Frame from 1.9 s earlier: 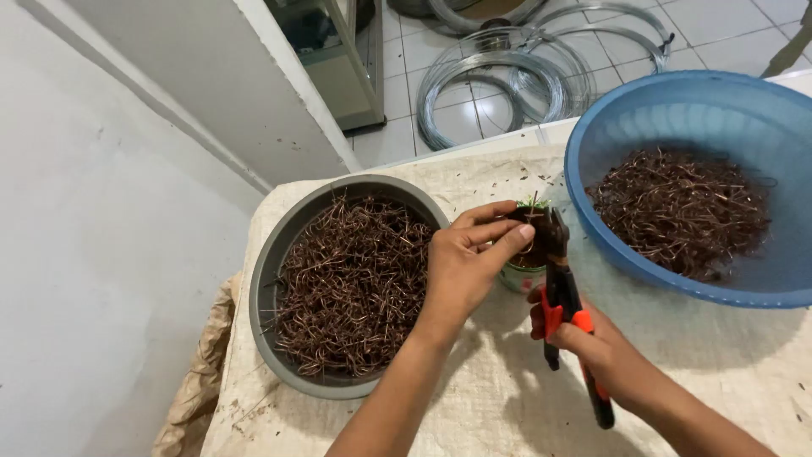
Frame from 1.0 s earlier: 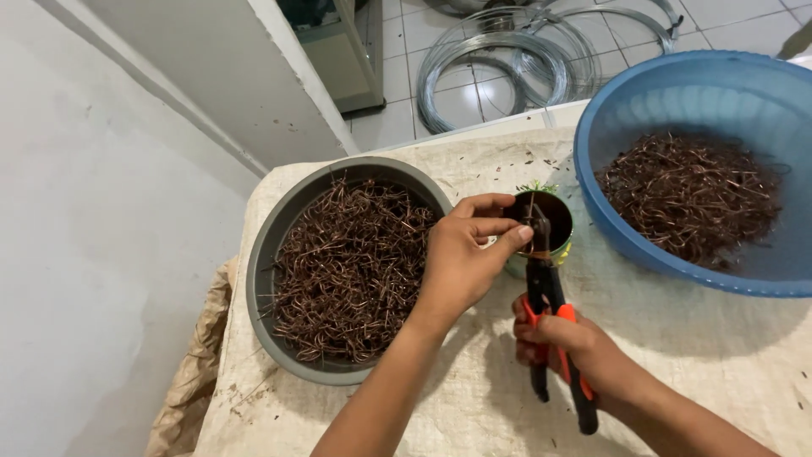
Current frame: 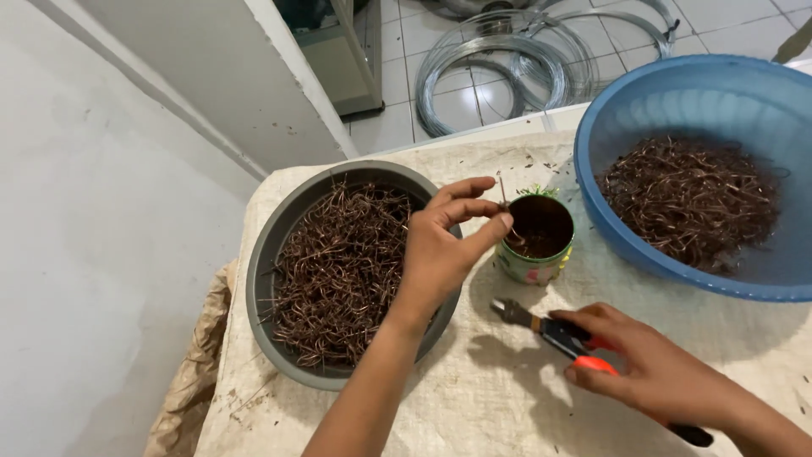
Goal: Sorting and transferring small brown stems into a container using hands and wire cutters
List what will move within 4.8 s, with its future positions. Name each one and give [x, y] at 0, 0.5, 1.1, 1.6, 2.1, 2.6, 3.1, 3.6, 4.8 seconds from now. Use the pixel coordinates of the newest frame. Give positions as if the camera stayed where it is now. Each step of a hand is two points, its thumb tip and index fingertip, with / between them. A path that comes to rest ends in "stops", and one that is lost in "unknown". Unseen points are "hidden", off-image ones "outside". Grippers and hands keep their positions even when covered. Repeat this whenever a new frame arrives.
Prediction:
black and orange wire cutters: [574, 343] [570, 326] stops
small brown wire piece: [504, 202] [536, 213] [628, 216] hidden hidden hidden hidden hidden hidden
small brown wire piece: hidden hidden hidden hidden hidden hidden hidden [390, 269] [521, 226]
left hand: [507, 220]/[505, 213] [533, 226]/[530, 213] [602, 194]/[588, 231] [671, 167]/[648, 182] [685, 160]/[655, 152] [555, 224]/[549, 213] [396, 310]/[387, 300] [383, 286]/[376, 282] [520, 233]/[521, 228]
right hand: [563, 365]/[545, 316] [565, 352]/[565, 311] [647, 223]/[647, 218] [716, 179]/[716, 166] [716, 153]/[724, 128] [643, 161]/[635, 146] [430, 280]/[424, 270] [415, 265]/[418, 247] [554, 320]/[569, 316]

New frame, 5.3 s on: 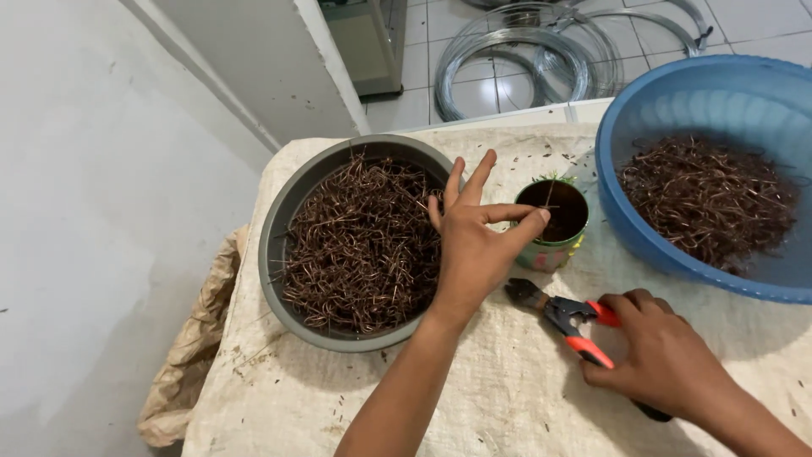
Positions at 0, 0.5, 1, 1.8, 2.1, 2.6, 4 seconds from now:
black and orange wire cutters: [580, 324] [605, 318] [589, 300] [574, 292] [559, 289] [548, 282] [576, 321]
left hand: [549, 215]/[544, 211] [544, 215]/[539, 215] [552, 216]/[547, 217] [543, 215]/[545, 221] [542, 214]/[539, 221] [536, 204]/[533, 212] [689, 164]/[681, 179]
right hand: [583, 368]/[598, 307] [626, 350]/[557, 330] [577, 321]/[544, 299] [566, 344]/[564, 330] [548, 343]/[549, 327] [543, 335]/[510, 312] [726, 221]/[732, 198]

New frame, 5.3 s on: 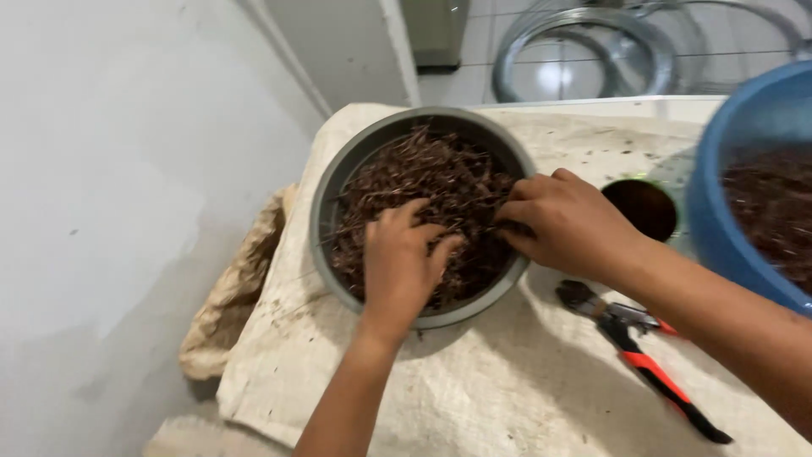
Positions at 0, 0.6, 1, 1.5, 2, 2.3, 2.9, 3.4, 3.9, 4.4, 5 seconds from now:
black and orange wire cutters: [633, 334] [633, 334] [633, 334] [633, 334] [633, 334] [633, 334] [633, 334] [637, 336] [646, 361] [695, 316] [643, 308]
small brown wire piece: hidden hidden [442, 212] [442, 204] [453, 195] [479, 194] [542, 197] [556, 196] [584, 203] [617, 216] [627, 212]
left hand: [463, 237]/[445, 230] [446, 255]/[443, 246] [438, 224]/[432, 207] [441, 209]/[433, 204] [450, 199]/[440, 186] [481, 199]/[470, 186] [542, 212]/[535, 197] [559, 206]/[554, 205] [586, 215]/[581, 225] [619, 230]/[609, 239] [629, 224]/[625, 239]
right hand: [507, 237]/[503, 224] [467, 237]/[464, 232] [451, 209]/[447, 190] [452, 218]/[444, 207] [463, 206]/[456, 195] [484, 209]/[476, 204] [542, 222]/[521, 226] [617, 374]/[639, 314] [667, 407]/[661, 374] [673, 352]/[655, 333] [639, 360]/[617, 343]

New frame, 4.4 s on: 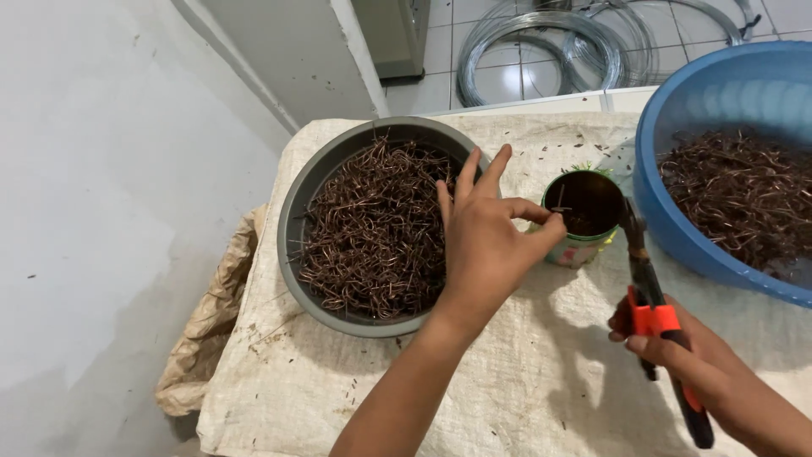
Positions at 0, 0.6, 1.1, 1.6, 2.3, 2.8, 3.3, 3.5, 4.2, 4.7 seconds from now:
black and orange wire cutters: [648, 294] [600, 292] [598, 290] [583, 286] [577, 282] [570, 282] [625, 324] [622, 322] [618, 328] [618, 328]
small brown wire piece: [560, 207] [568, 203] [573, 201] [576, 195] [583, 193] [569, 185] [555, 177] [574, 188] hidden hidden
left hand: [562, 220]/[555, 229] [570, 214]/[570, 228] [571, 212]/[566, 242] [575, 204]/[562, 230] [576, 207]/[569, 229] [557, 184]/[553, 199] [542, 189]/[543, 189] [564, 199]/[562, 198] [699, 167]/[693, 195] [752, 152]/[731, 180]
right hand: [629, 331]/[615, 315] [599, 343]/[579, 329] [599, 353]/[575, 325] [580, 343]/[566, 324] [548, 321]/[567, 324] [561, 310]/[515, 295] [614, 353]/[633, 284] [605, 352]/[632, 286] [758, 211]/[792, 165] [808, 170]/outside

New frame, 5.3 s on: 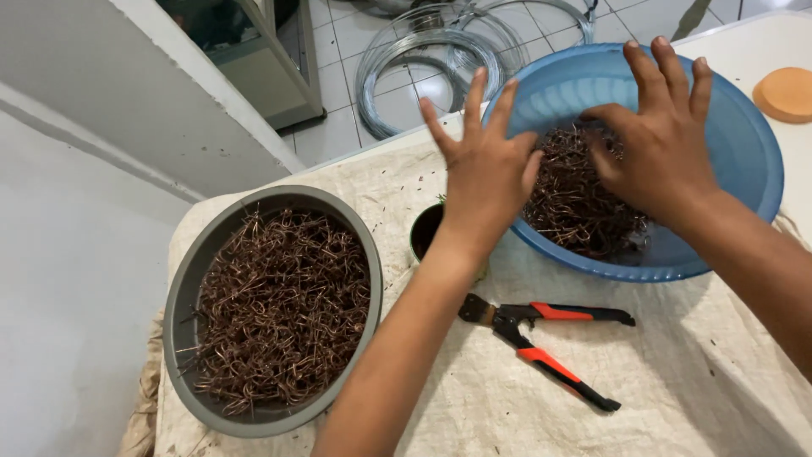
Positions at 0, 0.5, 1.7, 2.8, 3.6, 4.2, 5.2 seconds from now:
small brown wire piece: hidden hidden hidden hidden [282, 294] [274, 293] [288, 270]
left hand: [545, 157]/[535, 161] [350, 278]/[343, 264] [294, 325]/[268, 309] [281, 315]/[278, 302] [281, 305]/[277, 297] [272, 307]/[271, 296] [281, 277]/[271, 267]
right hand: [587, 136]/[590, 115] [425, 216]/[413, 208] [302, 303]/[307, 292] [288, 286]/[272, 270] [283, 285]/[260, 278] [286, 299]/[273, 287] [299, 280]/[291, 269]

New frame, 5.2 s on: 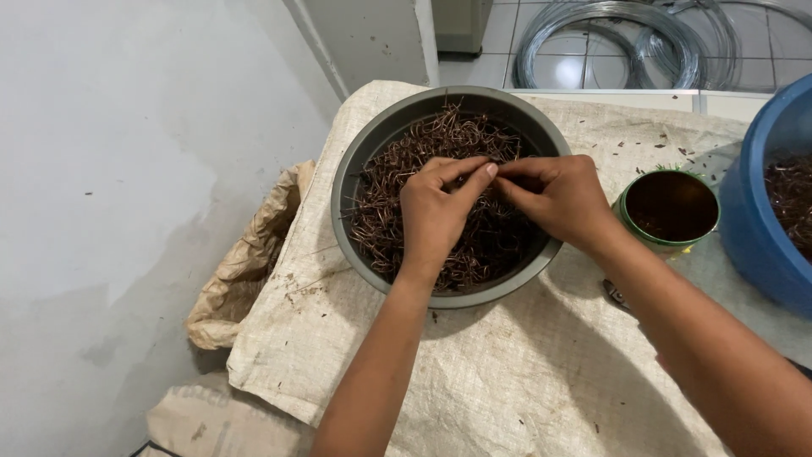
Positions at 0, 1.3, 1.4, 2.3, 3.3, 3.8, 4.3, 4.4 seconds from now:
black and orange wire cutters: [666, 336] [666, 336] [666, 336] [666, 336] [666, 336] [689, 357] [706, 326] [703, 316]
small brown wire piece: [496, 166] hidden hidden [645, 195] [645, 186] [660, 185] [682, 194] [684, 193]
left hand: [497, 168]/[486, 156] [492, 173]/[490, 164] [491, 171]/[491, 162] [636, 193]/[627, 209] [648, 193]/[638, 199] [657, 194]/[647, 185] [680, 203]/[668, 194] [681, 204]/[669, 198]
right hand: [495, 182]/[492, 169] [511, 160]/[509, 144] [526, 157]/[519, 145] [682, 254]/[684, 250] [654, 330]/[676, 289] [700, 393]/[687, 363] [712, 367]/[658, 324] [712, 358]/[652, 316]

